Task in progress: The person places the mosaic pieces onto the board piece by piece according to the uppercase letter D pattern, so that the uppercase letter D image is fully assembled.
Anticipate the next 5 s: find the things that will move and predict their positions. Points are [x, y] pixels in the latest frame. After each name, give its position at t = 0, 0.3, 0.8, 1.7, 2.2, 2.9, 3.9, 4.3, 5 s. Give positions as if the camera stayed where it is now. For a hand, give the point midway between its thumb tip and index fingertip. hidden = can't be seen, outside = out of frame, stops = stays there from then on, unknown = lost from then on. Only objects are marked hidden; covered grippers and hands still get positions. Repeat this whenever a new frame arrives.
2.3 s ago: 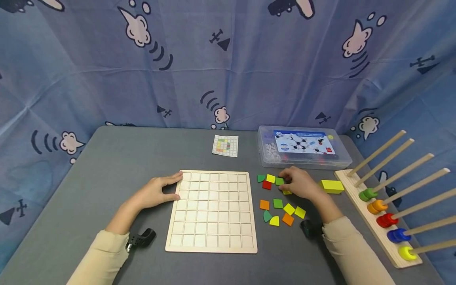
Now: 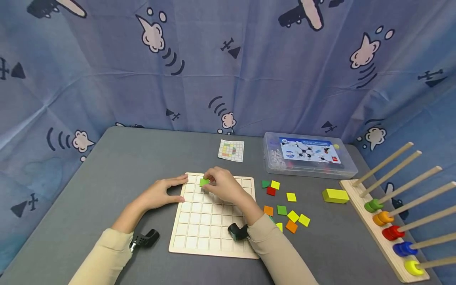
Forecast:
light green square tile: [281, 210] [281, 210] [281, 210] [281, 210] [281, 210] [281, 210] [281, 208] [272, 198] [229, 183]
right hand: [211, 183] [206, 185] [207, 188] [227, 187] [272, 195] [287, 208] [287, 209] [278, 199] [235, 184]

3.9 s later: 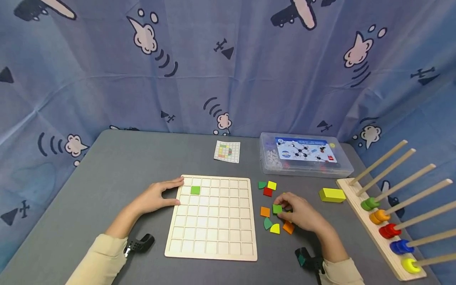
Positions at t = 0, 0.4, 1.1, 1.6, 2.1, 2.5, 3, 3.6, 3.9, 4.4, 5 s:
light green square tile: [277, 209] [268, 199] [225, 185] [206, 185] [205, 190] stops
right hand: [284, 209] [274, 200] [231, 185] [213, 185] [210, 190] [211, 190] [210, 190] [214, 186] [225, 182] [260, 178] [283, 181]

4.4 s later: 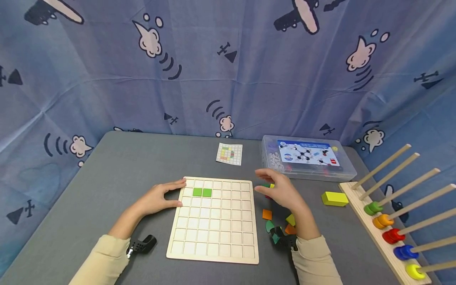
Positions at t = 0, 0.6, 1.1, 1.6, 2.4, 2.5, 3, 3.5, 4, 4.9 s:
yellow square tile: [272, 186] [272, 186] [272, 186] [274, 188] [275, 186] [273, 184] [261, 184] [233, 185] [219, 188] [216, 192]
right hand: [263, 180] [285, 184] [283, 188] [282, 188] [283, 186] [282, 185] [269, 184] [241, 185] [227, 188] [225, 193]

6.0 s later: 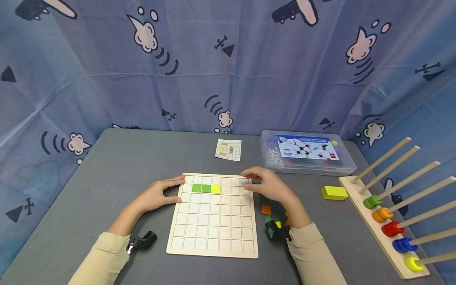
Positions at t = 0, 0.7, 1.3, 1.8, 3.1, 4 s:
dark green quarter-circle tile: [263, 183] [263, 183] [264, 182] [263, 183] [259, 181] [238, 188]
right hand: [250, 180] [272, 180] [270, 182] [269, 183] [268, 178] [245, 185]

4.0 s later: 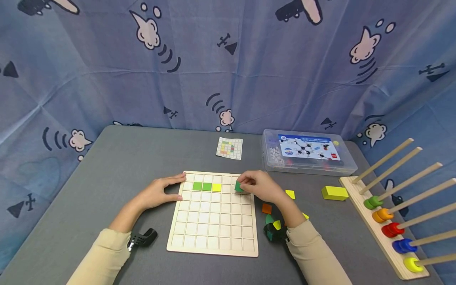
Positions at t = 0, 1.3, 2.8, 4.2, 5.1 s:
dark green quarter-circle tile: [239, 187] [225, 197] stops
red square tile: [269, 190] [269, 190] [269, 190] [264, 189] [232, 205]
right hand: [246, 184] [233, 195] [274, 186] [271, 189] [239, 206]

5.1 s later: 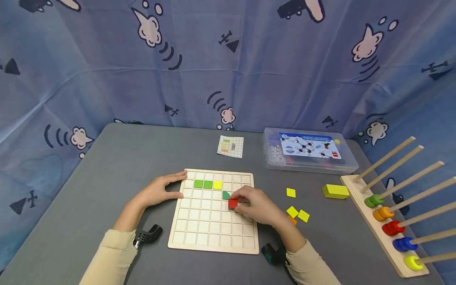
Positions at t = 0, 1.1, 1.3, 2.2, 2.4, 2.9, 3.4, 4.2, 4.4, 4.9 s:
right hand: [240, 204] [234, 205] [233, 205] [259, 199] [268, 203] [273, 212] [273, 216] [271, 219] [269, 218] [268, 213]

